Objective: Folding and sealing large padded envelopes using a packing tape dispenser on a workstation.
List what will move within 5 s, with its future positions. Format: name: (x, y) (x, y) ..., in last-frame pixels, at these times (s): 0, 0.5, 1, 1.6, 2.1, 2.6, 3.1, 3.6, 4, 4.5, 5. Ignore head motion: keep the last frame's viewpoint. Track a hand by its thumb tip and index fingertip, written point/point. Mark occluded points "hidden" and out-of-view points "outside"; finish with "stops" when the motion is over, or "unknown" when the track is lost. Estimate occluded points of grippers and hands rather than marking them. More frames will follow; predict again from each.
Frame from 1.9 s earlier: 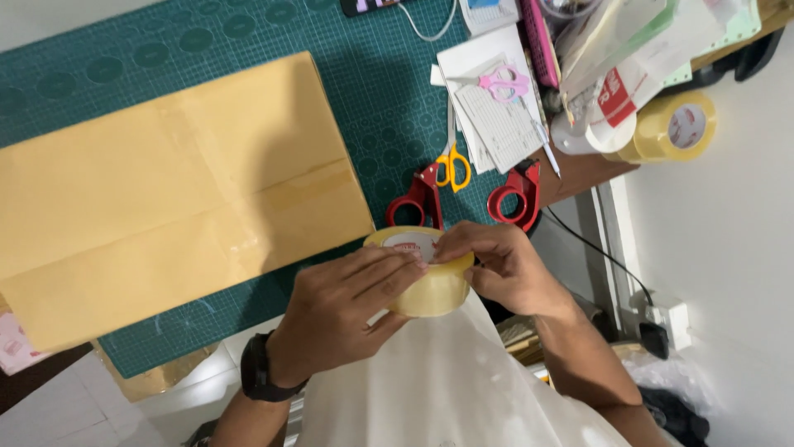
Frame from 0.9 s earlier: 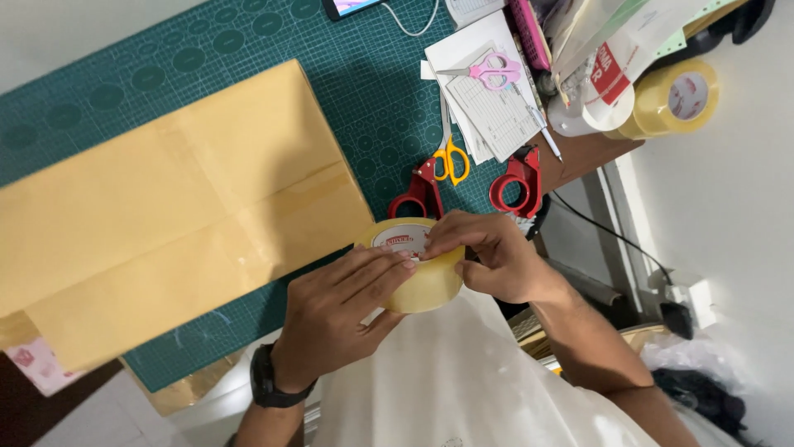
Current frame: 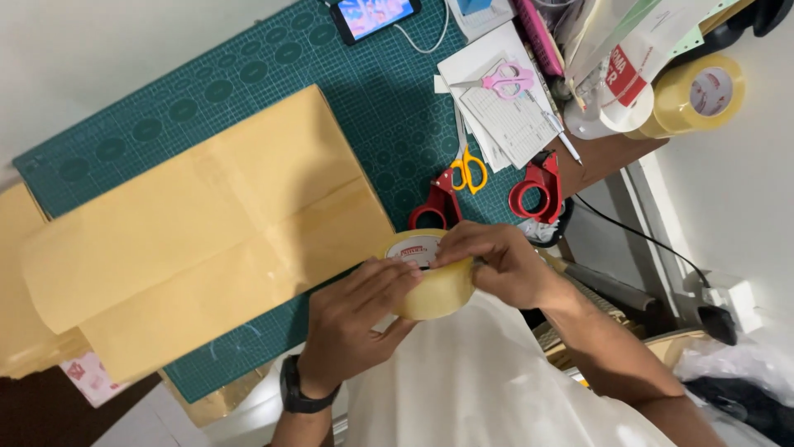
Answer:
clear packing tape roll: (428, 272) (432, 273) (430, 245) (426, 240) (426, 244) (428, 239) (425, 237) (424, 239) (418, 246) (418, 252) (427, 245)
left hand: (417, 301)/(420, 276) (391, 298)/(367, 231) (398, 263)/(396, 255) (380, 258)/(383, 262) (390, 259)/(389, 263) (385, 258)/(390, 258) (386, 248)/(386, 245) (389, 256)/(389, 263) (385, 253)/(379, 264) (383, 260)/(379, 272) (376, 245)/(366, 240)
right hand: (480, 273)/(435, 267) (453, 309)/(443, 257) (441, 279)/(440, 242) (441, 263)/(429, 244) (438, 273)/(424, 250) (435, 272)/(427, 241) (432, 266)/(425, 239) (431, 272)/(423, 238) (426, 274)/(414, 244) (426, 279)/(413, 243) (432, 275)/(418, 227)

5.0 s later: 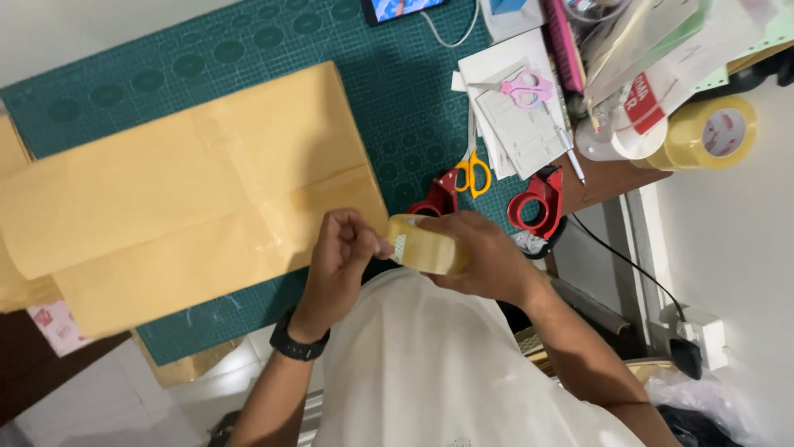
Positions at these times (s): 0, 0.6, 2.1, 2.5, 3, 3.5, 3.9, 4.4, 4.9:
clear packing tape roll: (426, 243) (430, 245) (416, 239) (417, 239) (422, 237) (402, 244) (404, 247) (363, 250) (328, 207)
red tape dispenser: (438, 199) (438, 199) (438, 199) (438, 199) (438, 199) (438, 199) (438, 199) (438, 199) (459, 214)
left hand: (375, 236)/(365, 230) (397, 245)/(371, 205) (374, 250)/(369, 258) (327, 240)/(325, 244) (324, 272)/(320, 278) (265, 264)/(254, 264) (248, 283)/(234, 293) (307, 301)/(281, 338) (220, 274)/(205, 290)
right hand: (425, 273)/(419, 223) (425, 274)/(419, 225) (401, 260)/(394, 211) (418, 267)/(403, 207) (414, 261)/(406, 212) (403, 275)/(392, 216) (398, 271)/(382, 218) (451, 210)/(457, 197) (453, 221)/(461, 208)

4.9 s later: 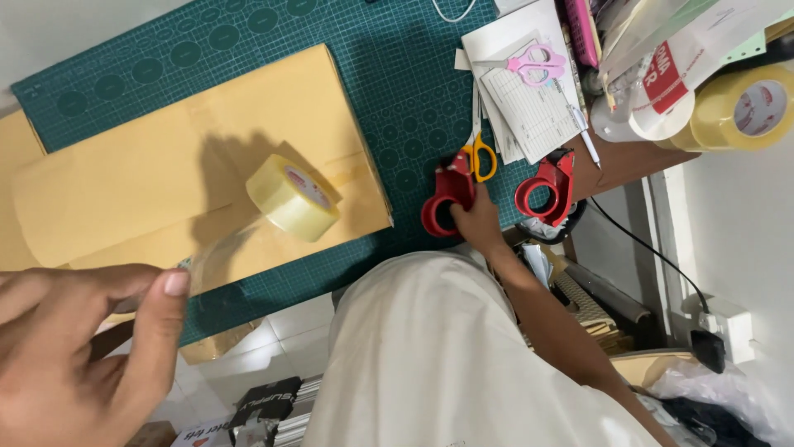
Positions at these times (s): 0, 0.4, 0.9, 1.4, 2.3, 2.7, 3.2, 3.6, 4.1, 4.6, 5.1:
clear packing tape roll: (293, 197) (332, 214) (300, 215) (294, 220) (297, 231) (344, 223) (371, 208) (397, 192) (425, 228) (433, 201) (455, 139)
red tape dispenser: (449, 200) (457, 198) (451, 197) (447, 235) (389, 209) (407, 223) (429, 229) (454, 225) (507, 253) (472, 210) (478, 27)
left hand: (174, 269)/(162, 285) (217, 281)/(203, 302) (203, 276)/(199, 311) (214, 272)/(196, 304) (242, 279)/(219, 309) (317, 268)/(283, 301) (355, 242)/(328, 279) (388, 235)/(359, 269) (313, 217)/(300, 259) (269, 57)/(265, 90) outside
right hand: (454, 205)/(464, 191) (461, 211)/(466, 180) (452, 217)/(465, 180) (455, 256)/(467, 220) (386, 247)/(435, 193) (379, 256)/(430, 205) (379, 259)/(439, 217) (383, 251)/(447, 211) (419, 262)/(457, 212) (445, 245)/(451, 204) (456, 146)/(455, 86)

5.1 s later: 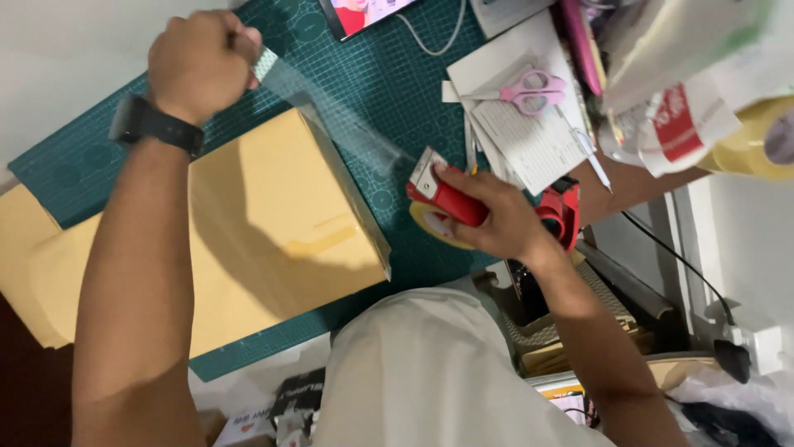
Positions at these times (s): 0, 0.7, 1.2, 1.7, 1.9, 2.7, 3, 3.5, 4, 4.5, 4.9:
clear packing tape roll: (447, 220) (348, 250) (351, 223) (360, 218) (364, 216) (379, 208) hidden hidden hidden hidden (428, 175)
red tape dispenser: (447, 195) (314, 263) (316, 240) (311, 241) (309, 240) (324, 235) (362, 222) (424, 182) (400, 191) (399, 158) (402, 181)
left hand: (242, 37)/(250, 67) (140, 303)/(154, 307) (186, 275)/(187, 281) (187, 277)/(188, 286) (192, 276)/(170, 294) (244, 257)/(220, 236) (251, 255)/(224, 234) (257, 248)/(225, 229) (359, 238)/(350, 220) (391, 229)/(388, 222) (174, 195)/(154, 181)
right hand: (449, 225)/(443, 166) (318, 290)/(262, 282) (315, 276)/(270, 263) (295, 271)/(273, 255) (295, 270)/(270, 253) (328, 255)/(298, 241) (366, 255)/(331, 230) (425, 207)/(383, 199) (403, 218)/(397, 201) (399, 213)/(375, 164) (386, 235)/(375, 213)

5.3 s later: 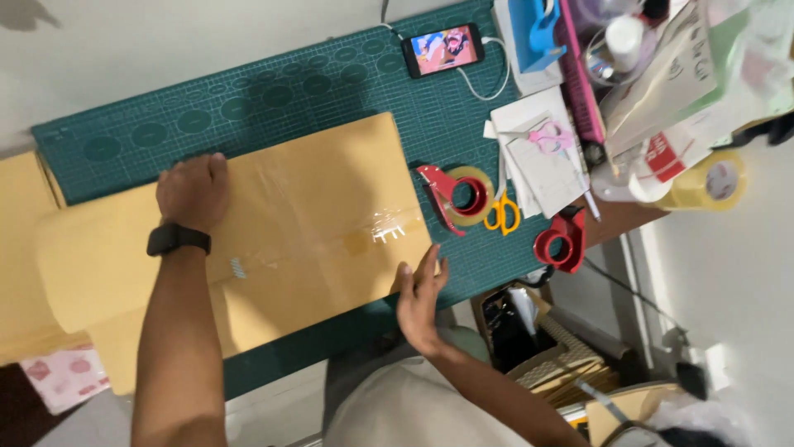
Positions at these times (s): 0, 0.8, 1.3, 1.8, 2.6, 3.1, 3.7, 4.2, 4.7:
large taped yellow envelope package: (242, 248) (293, 265) (290, 257) (292, 252) (306, 272) (307, 267) (287, 254) (279, 254) (294, 251)
left hand: (215, 157)/(216, 183) (256, 342)/(264, 364) (380, 302)/(376, 267) (396, 331)/(401, 291) (393, 348)/(412, 325) (393, 348)/(409, 319) (394, 344)/(413, 326) (382, 371)/(380, 360) (375, 378)/(370, 366)
right hand: (406, 271)/(434, 248) (247, 156)/(240, 104) (499, 316)/(516, 303) (423, 352)/(447, 341) (387, 422)/(392, 402) (440, 362)/(425, 359) (412, 315)/(396, 320) (406, 306)/(409, 317) (347, 417)/(371, 395)

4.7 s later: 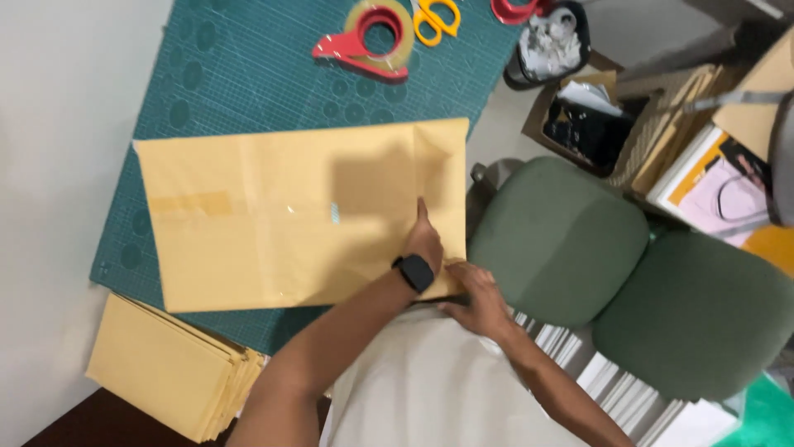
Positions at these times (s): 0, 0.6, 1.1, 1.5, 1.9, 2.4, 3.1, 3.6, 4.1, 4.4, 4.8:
large taped yellow envelope package: (308, 215) (306, 208) (307, 204) (308, 204) (301, 207) (308, 206) (300, 211) (289, 212) stops
left hand: (434, 251)/(429, 247) (432, 240)/(420, 226) (437, 259)/(439, 202) (429, 239)/(418, 234) (422, 235)/(415, 236) (422, 233)/(421, 241) (429, 226)/(421, 208) (432, 226)/(428, 220) (442, 218)/(437, 196) stops
right hand: (446, 299)/(449, 268) (455, 267)/(454, 265) (427, 241)/(434, 246) (427, 267)/(444, 260) (414, 249)/(418, 248) (437, 250)/(436, 250) (429, 159)/(437, 121) (419, 177)/(406, 151) (433, 147)/(412, 177) (421, 132)/(423, 154) (431, 187)/(412, 166)

